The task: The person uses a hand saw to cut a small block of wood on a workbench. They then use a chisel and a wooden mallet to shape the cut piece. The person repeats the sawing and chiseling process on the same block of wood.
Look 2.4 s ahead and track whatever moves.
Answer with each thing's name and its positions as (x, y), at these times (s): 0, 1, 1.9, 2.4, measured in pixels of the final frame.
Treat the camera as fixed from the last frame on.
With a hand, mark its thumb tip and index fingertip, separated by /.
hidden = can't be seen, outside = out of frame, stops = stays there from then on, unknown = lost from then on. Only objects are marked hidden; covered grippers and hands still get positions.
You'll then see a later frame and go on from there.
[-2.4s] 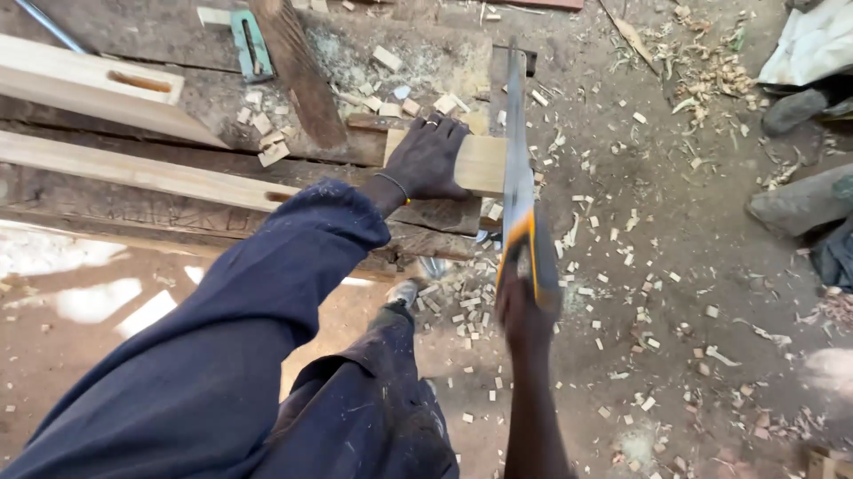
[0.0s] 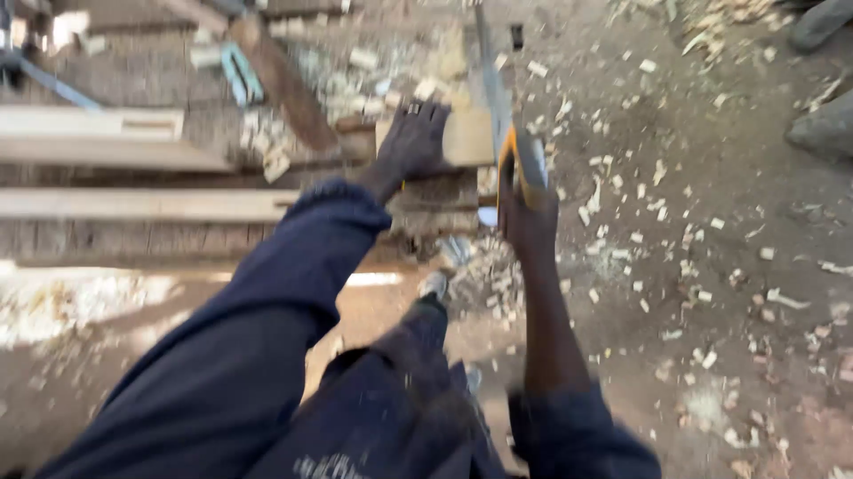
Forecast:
hand saw with orange and gray handle: (505, 122) (522, 278) (501, 162) (442, 6)
small pale wooden block: (437, 138) (437, 138) (437, 138) (464, 191)
left hand: (466, 177)/(450, 116) (469, 183)/(451, 125) (471, 201)/(454, 141) (501, 219)/(486, 171)
right hand: (508, 199)/(511, 216) (518, 373)/(522, 396) (511, 219)/(511, 243) (450, 88)/(462, 39)

